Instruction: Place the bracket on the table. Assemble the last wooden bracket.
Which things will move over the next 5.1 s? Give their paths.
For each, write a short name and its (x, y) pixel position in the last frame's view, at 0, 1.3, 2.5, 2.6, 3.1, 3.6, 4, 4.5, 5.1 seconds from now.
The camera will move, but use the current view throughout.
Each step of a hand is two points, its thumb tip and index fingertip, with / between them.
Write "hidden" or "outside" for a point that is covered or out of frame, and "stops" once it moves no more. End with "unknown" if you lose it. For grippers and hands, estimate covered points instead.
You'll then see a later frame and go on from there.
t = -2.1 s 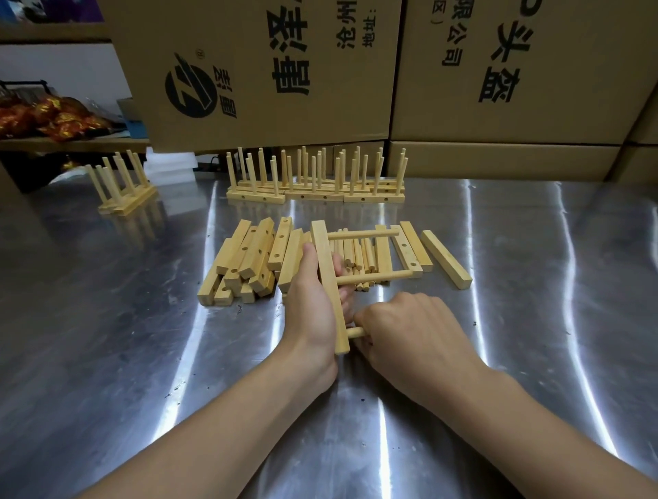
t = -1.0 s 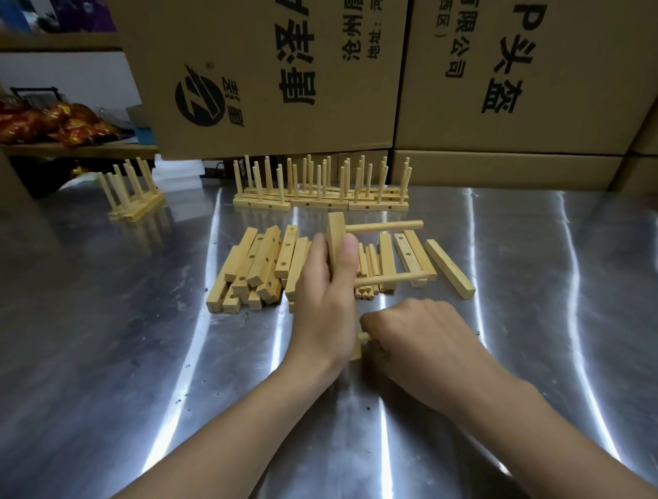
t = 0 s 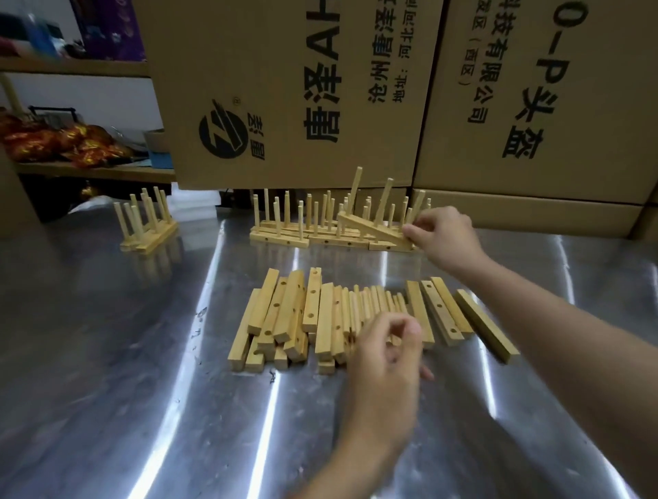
wooden bracket with three pegs: (377, 225) (342, 245) stops
wooden bar with three holes: (486, 325) (491, 315) (424, 374) (418, 383) (425, 401) (423, 398) (410, 365) (426, 376) (414, 375)
round wooden dowel: hidden (363, 301) (322, 273) (320, 268) (431, 305) (481, 321) (499, 318) (488, 319) (486, 323)
left hand: (417, 315)/(427, 329) (368, 299)/(386, 314) (301, 279)/(302, 264) (298, 277)/(298, 260) (394, 308)/(391, 294) (412, 420)/(384, 381) (409, 334)/(410, 322) (411, 330)/(432, 319) (423, 334)/(424, 312)
right hand: (402, 225)/(404, 237) (476, 324)/(474, 322) (470, 368)/(459, 357) (463, 381)/(457, 373) (457, 364)/(448, 339) (498, 324)/(484, 318) (511, 331)/(503, 317) (499, 326)/(496, 314) (492, 333)/(488, 323)

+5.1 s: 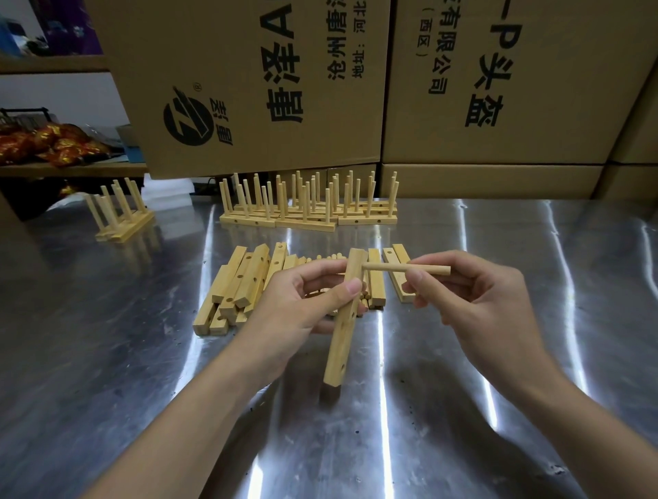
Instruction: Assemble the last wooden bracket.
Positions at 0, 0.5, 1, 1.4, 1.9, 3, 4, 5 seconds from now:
wooden bar with three holes: (344, 317) (347, 314) (350, 325) (352, 327) (349, 329) (302, 278) (298, 281) (290, 283)
round wooden dowel: (406, 268) (430, 257) (394, 284) (397, 293) (396, 285) (276, 211) (279, 212) (273, 214)
round wooden dowel: hidden hidden hidden hidden hidden hidden (358, 302) (365, 280)
left hand: (355, 282)/(360, 266) (348, 276)/(351, 259) (364, 289)/(374, 271) (372, 302)/(378, 273) (364, 294)/(364, 255) (279, 249)/(283, 236) (282, 248)/(284, 236) (278, 250)/(284, 242)
right hand: (411, 275)/(409, 268) (438, 250)/(443, 259) (399, 286)/(385, 279) (403, 278)/(391, 317) (412, 274)/(409, 306) (369, 304)/(362, 286) (355, 305)/(354, 306) (385, 275)/(380, 274)

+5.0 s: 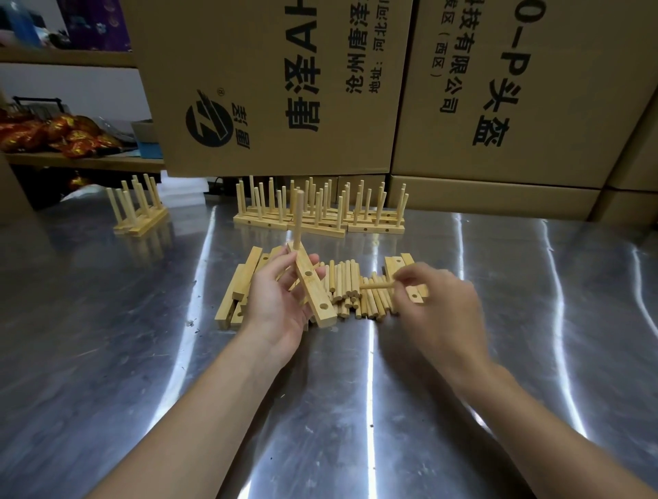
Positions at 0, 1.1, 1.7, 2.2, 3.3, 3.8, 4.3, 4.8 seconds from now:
wooden bar with three holes: (311, 285) (311, 305) (339, 319) (347, 322) (342, 314) (343, 311) (333, 327) (342, 341)
round wooden dowel: (298, 219) (288, 240) (368, 258) (393, 272) (388, 274) (381, 282) (337, 255) (356, 286)
round wooden dowel: (380, 286) (382, 274) (390, 312) (385, 321) (362, 314) (364, 323) (337, 301) (347, 323)
left hand: (301, 253)/(305, 246) (347, 273)/(328, 249) (343, 285)/(364, 261) (347, 278)/(372, 255) (341, 272)/(351, 244) (333, 282)/(348, 257) (308, 272)/(329, 281) (319, 299)/(353, 304)
right hand: (399, 282)/(395, 281) (405, 284)/(404, 272) (370, 309)/(373, 299) (361, 326)/(366, 319) (366, 308)/(367, 331) (393, 338)/(391, 339) (369, 291)/(365, 284) (366, 302)/(365, 315)

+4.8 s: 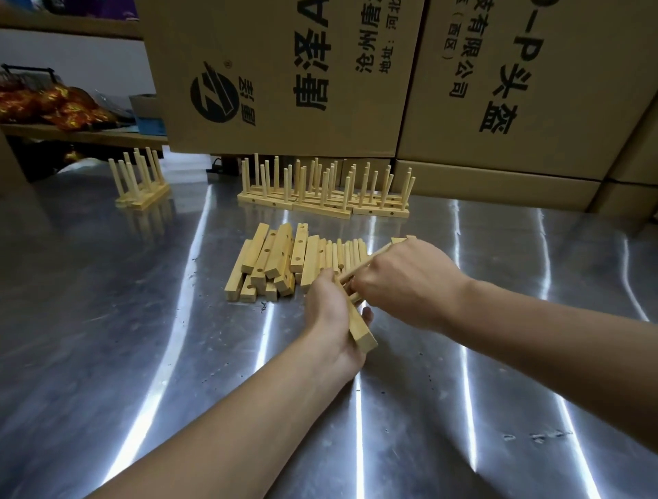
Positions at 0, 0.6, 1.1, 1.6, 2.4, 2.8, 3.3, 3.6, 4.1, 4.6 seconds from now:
wooden bar with three holes: (353, 314) (337, 285) (340, 303) (351, 301) (315, 275) stops
round wooden dowel: (368, 260) (346, 220) (362, 222) (380, 225) (298, 203) (293, 206) (290, 208) (297, 203) (293, 211) (316, 207)
round wooden dowel: (358, 296) hidden hidden hidden (320, 231) (314, 230) (311, 231) (308, 227) (298, 227) (333, 235)
round wooden dowel: hidden hidden hidden hidden (367, 267) (394, 238) (371, 243) (363, 247) (367, 250) (369, 274)
left hand: (331, 272)/(364, 278) (315, 234)/(358, 239) (324, 268)/(358, 272) (341, 217)/(350, 243) (279, 221)/(305, 234) (277, 224)/(304, 238) (276, 225)/(299, 240) (292, 220)/(315, 234) (306, 220)/(317, 230) (289, 219)/(311, 238)
right hand: (378, 276)/(376, 288) (364, 253)/(356, 249) (372, 275)/(372, 286) (377, 279)/(356, 281) (357, 279)/(356, 250) (412, 241)/(413, 231) (401, 248)/(402, 237) (399, 253)/(401, 234) (400, 258)/(398, 239) (404, 265)/(392, 250)

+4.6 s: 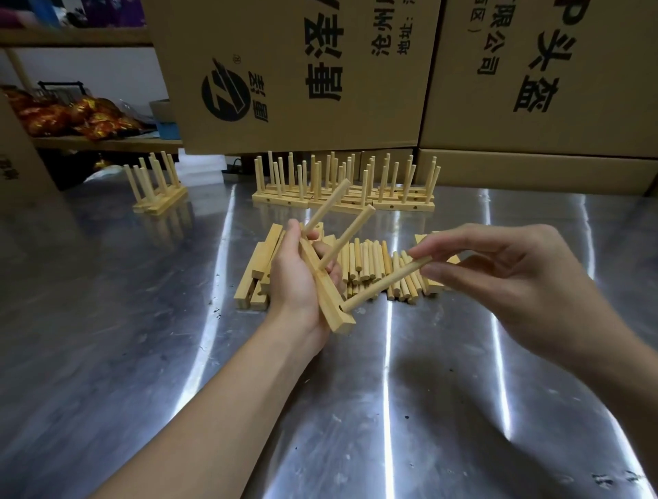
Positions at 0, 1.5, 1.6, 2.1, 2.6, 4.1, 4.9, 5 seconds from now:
wooden bar with three holes: (324, 283) (328, 287) (329, 290) (337, 298) (342, 302) (345, 300) (344, 292) (346, 298)
round wooden dowel: (327, 206) (349, 216) (355, 220) (364, 228) (368, 246) (367, 244) (360, 235) (365, 242)
round wooden dowel: (347, 237) (364, 251) (367, 257) (376, 267) (379, 266) (379, 260) (374, 253) (379, 262)
round wooden dowel: (386, 283) (377, 309) (376, 311) (374, 324) (363, 320) hidden hidden hidden
left hand: (298, 220)/(322, 241) (313, 218)/(337, 242) (317, 219)/(340, 249) (325, 224)/(344, 245) (336, 253)/(357, 264) (340, 254)/(370, 257) (332, 246)/(356, 261) (335, 248)/(355, 269)
right hand: (427, 272)/(413, 254) (373, 318)/(359, 305) (370, 320)/(359, 310) (367, 319)/(379, 335) (394, 295)/(396, 310) (395, 286)/(394, 305) (388, 301)/(384, 295) (398, 312)/(387, 308)

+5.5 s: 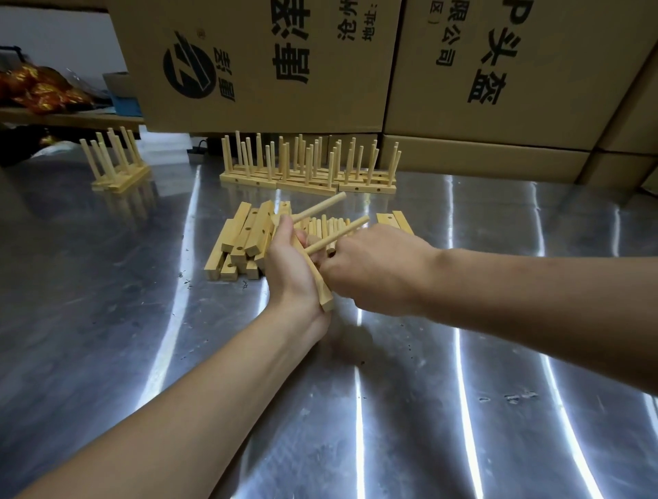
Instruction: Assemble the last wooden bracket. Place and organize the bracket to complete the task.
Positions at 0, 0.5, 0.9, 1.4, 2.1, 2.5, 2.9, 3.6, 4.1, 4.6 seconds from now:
wooden bar with three holes: (311, 266) (303, 244) (308, 256) (307, 258) (306, 241) (316, 235) (339, 216) (364, 190) (369, 186) (369, 186)
round wooden dowel: (318, 208) (319, 181) (322, 203) (314, 194) (312, 175) (316, 172) (323, 151) (344, 162) (350, 156) (350, 156)
round wooden dowel: (336, 236) (337, 216) (339, 232) (339, 233) (337, 214) (342, 206) (361, 183) (369, 171) (371, 165) (371, 165)
round wooden dowel: hidden (330, 273) (333, 281) (347, 268) (365, 250) (375, 236) (400, 194) (391, 170) (394, 164) (394, 164)
left hand: (291, 212)/(311, 238) (281, 190)/(303, 225) (290, 207)/(308, 242) (281, 208)/(303, 240) (274, 191)/(304, 220) (291, 189)/(311, 201) (337, 195)/(332, 203) (381, 239)/(379, 223) (371, 246)/(383, 250) (355, 237)/(368, 246)
right hand: (358, 268)/(333, 266) (352, 270)/(349, 269) (370, 278)/(368, 288) (384, 290)/(350, 274) (420, 244)/(420, 217) (415, 258)/(413, 245) (384, 237)/(379, 252) (385, 192)/(383, 193) (405, 209)/(402, 204) (415, 250)/(410, 231)

